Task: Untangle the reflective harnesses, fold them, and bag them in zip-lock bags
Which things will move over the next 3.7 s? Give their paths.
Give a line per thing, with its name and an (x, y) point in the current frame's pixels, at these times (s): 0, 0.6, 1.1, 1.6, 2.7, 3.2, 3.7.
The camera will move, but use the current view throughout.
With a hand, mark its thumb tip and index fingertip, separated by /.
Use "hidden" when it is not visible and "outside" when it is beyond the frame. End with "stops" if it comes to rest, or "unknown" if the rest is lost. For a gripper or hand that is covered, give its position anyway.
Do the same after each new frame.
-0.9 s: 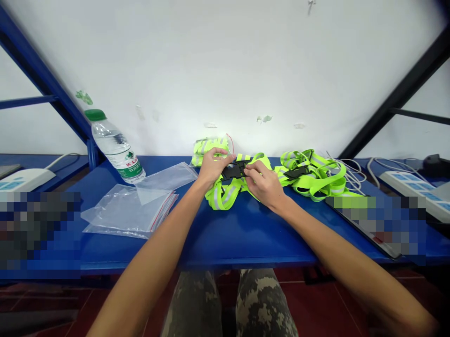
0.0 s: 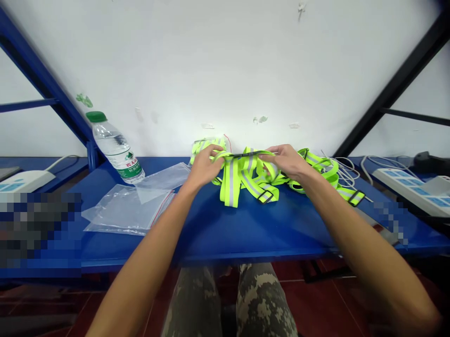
neon yellow reflective harness with black buckle: (245, 171) (250, 161) (260, 134) (265, 155) (239, 165) (269, 158) (244, 163)
left hand: (221, 159)/(225, 152) (206, 159)/(217, 141) (202, 118)/(201, 109) (216, 170)/(219, 159) (248, 139)/(244, 128) (276, 160)/(293, 147) (223, 104)/(220, 100)
right hand: (254, 158)/(260, 161) (293, 145)/(296, 136) (322, 108)/(315, 100) (330, 98)/(339, 114) (247, 165)/(251, 173) unknown

